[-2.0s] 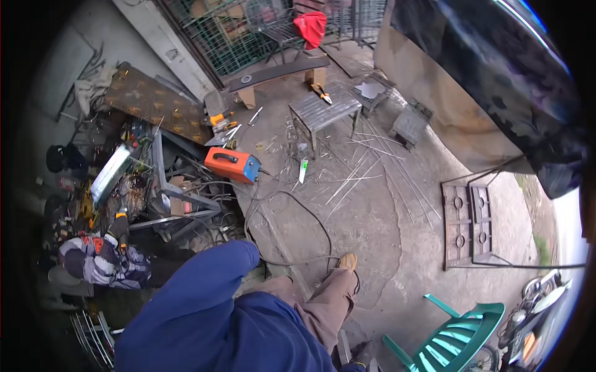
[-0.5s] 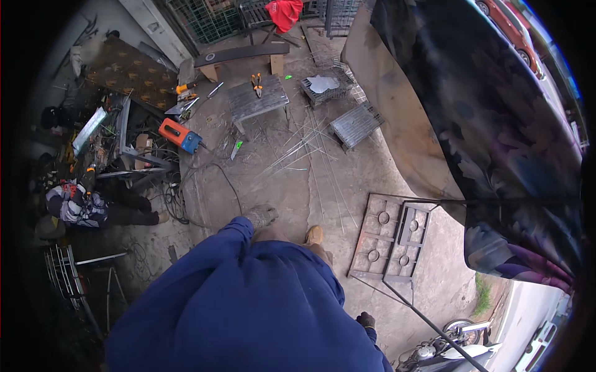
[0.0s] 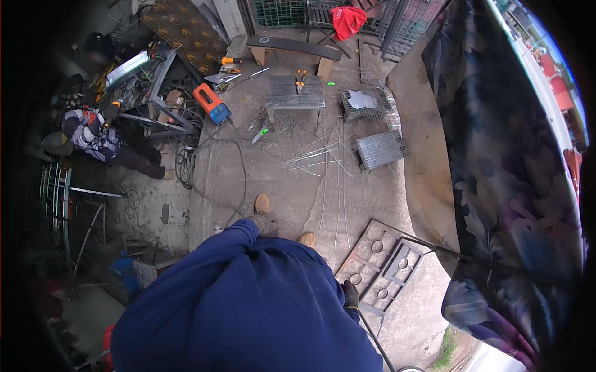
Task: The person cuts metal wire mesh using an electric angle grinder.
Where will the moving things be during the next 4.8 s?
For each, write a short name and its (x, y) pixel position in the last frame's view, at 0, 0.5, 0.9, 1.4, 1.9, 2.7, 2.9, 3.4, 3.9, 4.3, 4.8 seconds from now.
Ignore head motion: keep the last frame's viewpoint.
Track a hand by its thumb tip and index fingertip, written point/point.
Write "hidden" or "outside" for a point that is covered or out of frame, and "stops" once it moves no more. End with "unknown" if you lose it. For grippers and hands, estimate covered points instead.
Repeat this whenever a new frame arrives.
left hand: (278, 230)/(279, 225) (271, 226)/(269, 218) (252, 213)/(249, 210) (231, 137)/(229, 138) (255, 79)/(253, 82) (252, 39)/(250, 42) (273, 33)/(270, 35) (297, 37)/(297, 40) (323, 42)/(320, 44) (341, 50)/(340, 52) (312, 68)/(311, 70)
right hand: (339, 288)/(342, 289) (358, 258)/(356, 260) (335, 251)/(333, 254) (290, 247)/(289, 250) (339, 114)/(338, 117) (224, 102)/(224, 110) (213, 95)/(213, 99) (243, 99)/(242, 100) (263, 75)/(260, 75) (274, 45)/(272, 49) (303, 57)/(302, 60)

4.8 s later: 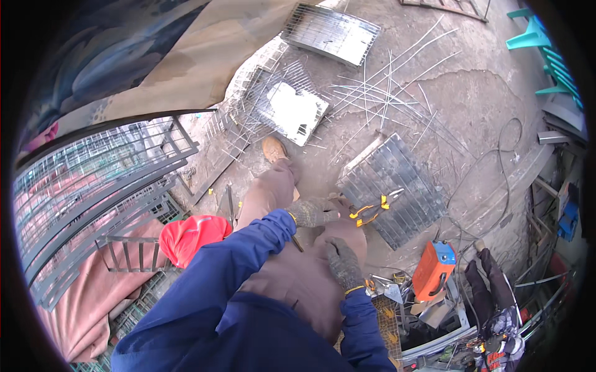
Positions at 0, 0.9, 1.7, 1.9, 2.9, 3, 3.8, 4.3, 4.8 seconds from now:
flat wire mesh strip: hidden (238, 122) (238, 122) (238, 122) (247, 117) (245, 118) (253, 113) (276, 147) (358, 210)
flat wire mesh strip: hidden (238, 122) (238, 122) (238, 122) (247, 117) (245, 118) (255, 114) (282, 149) (359, 212)
left hand: (337, 216)/(332, 214) (346, 179)/(349, 176) (246, 113)/(238, 108) (233, 104)/(229, 105) (242, 120)/(231, 110) (236, 127)/(222, 118) (236, 127)/(233, 129) (226, 127)/(221, 128) (341, 200)/(341, 193)
right hand: (332, 247)/(334, 242) (304, 199)/(306, 188) (305, 187)/(309, 180) (303, 186)/(307, 179) (303, 188)/(308, 180) (303, 188)/(308, 180) (304, 183)/(310, 176) (307, 171)/(328, 147) (350, 215)/(359, 208)

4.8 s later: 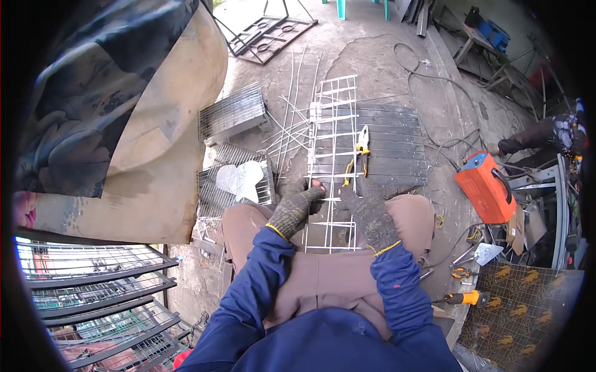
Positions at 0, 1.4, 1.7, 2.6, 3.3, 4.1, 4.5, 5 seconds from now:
flat wire mesh strip: (332, 158) (248, 116) (265, 104) (301, 125) (303, 146) (323, 161) (323, 160) (315, 160)
flat wire mesh strip: (335, 160) (341, 116) (342, 114) (317, 129) (313, 145) (331, 160) (330, 159) (321, 160)
left hand: (322, 185)/(319, 184) (241, 154)/(249, 173) (261, 166)/(261, 176) (273, 153)/(285, 177) (288, 163)/(299, 181) (320, 176)/(312, 165) (315, 174)/(306, 163) (316, 185)/(309, 174)
right hand: (343, 188)/(348, 182) (369, 165)/(365, 179) (368, 168)/(359, 174) (364, 164)/(359, 167) (351, 161)/(355, 150) (360, 169)/(361, 157) (349, 173)/(360, 154) (335, 189)/(340, 174)

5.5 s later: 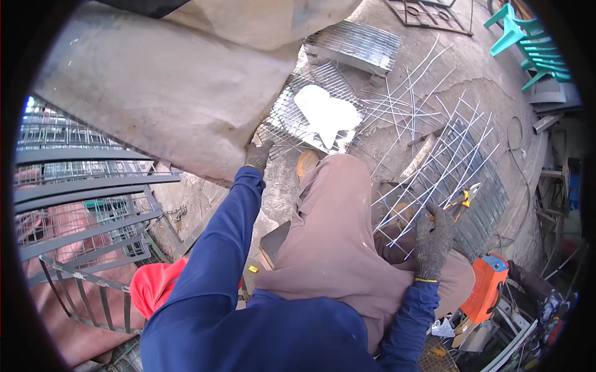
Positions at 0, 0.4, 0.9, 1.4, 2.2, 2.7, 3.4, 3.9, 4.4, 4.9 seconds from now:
flat wire mesh strip: (433, 172) (433, 174) (431, 175) (443, 179) (442, 155) (452, 175) (448, 171) (440, 170) (430, 167) (430, 167)
flat wire mesh strip: (440, 179) (439, 181) (438, 180) (446, 177) (445, 154) (456, 175) (451, 171) (443, 171) (446, 176) (446, 176)
bent wire mesh piece: hidden hidden (264, 90) (264, 90) (264, 90) (266, 101) (249, 93) (217, 80) (271, 65) (248, 68)
beige tarp sheet: (182, 93) (182, 93) (182, 93) (191, 41) (221, 17) stops
left hand: (270, 139)/(260, 140) (285, 155)/(287, 157) (280, 134)/(274, 137) (227, 56)/(213, 47) (245, 127)/(234, 121) (248, 114)/(242, 113) (232, 108)/(224, 109) (207, 87)/(201, 90) (243, 65)/(234, 74) (248, 54)/(238, 69)
right hand: (424, 215)/(432, 207) (421, 216)/(430, 206) (423, 218)/(432, 208) (430, 228)/(435, 221) (429, 209)/(437, 208) (434, 238)/(440, 232) (431, 231)/(436, 224) (420, 227)/(432, 211) (427, 219)/(436, 211) (441, 209)/(448, 215)

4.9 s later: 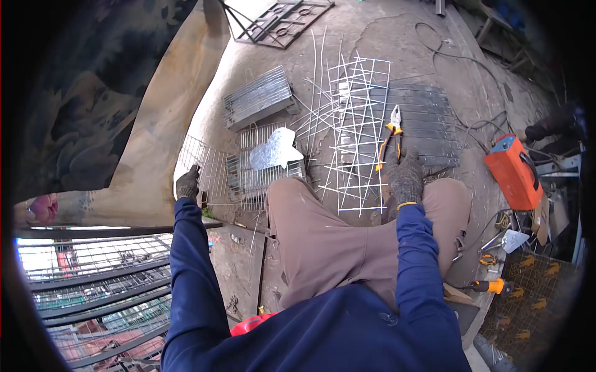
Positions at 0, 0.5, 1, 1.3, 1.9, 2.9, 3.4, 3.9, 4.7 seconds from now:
yellow-handled pliers: (392, 134) (392, 134) (404, 119) (327, 171) (352, 138) (300, 147) (280, 154) (345, 157) (331, 131)
flat wire mesh strip: (352, 135) (352, 135) (352, 135) hidden hidden hidden (289, 92) (361, 130) (346, 132)
right hand: (392, 154)/(408, 152) (432, 146)/(433, 144) (412, 142)/(412, 141) (343, 178)/(351, 169) (371, 156)/(373, 152) (314, 178)/(315, 170) (306, 179)/(303, 167) (356, 175)/(370, 167) (348, 144)/(353, 138)

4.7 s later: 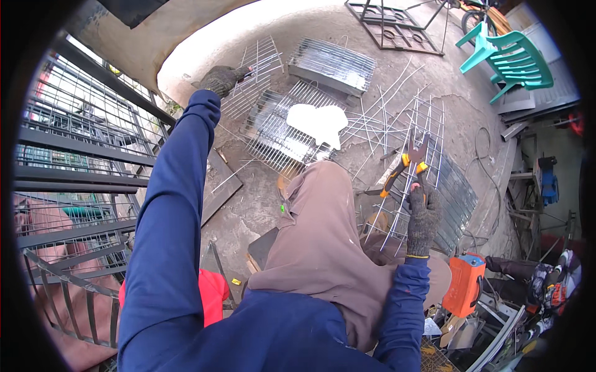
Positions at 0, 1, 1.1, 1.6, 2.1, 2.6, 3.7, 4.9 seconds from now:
yellow-handled pliers: (409, 165) (308, 138) stops
bent wire mesh piece: (250, 82) (247, 81) (252, 84) (250, 81) (246, 90) (243, 76) (248, 63) (284, 11)
left hand: (251, 69)/(236, 83) (244, 66)/(230, 80) (243, 68)/(229, 79) (234, 73)/(231, 71) (246, 73)/(236, 83) (240, 58)/(234, 62) (242, 27)/(228, 40) outside
right hand: (412, 186)/(414, 183) (358, 313)/(353, 281) (354, 319)/(352, 288) (361, 324)/(364, 292) (444, 252)/(452, 236) (425, 248)/(428, 236) (410, 244)/(413, 232) (408, 244)/(410, 233)

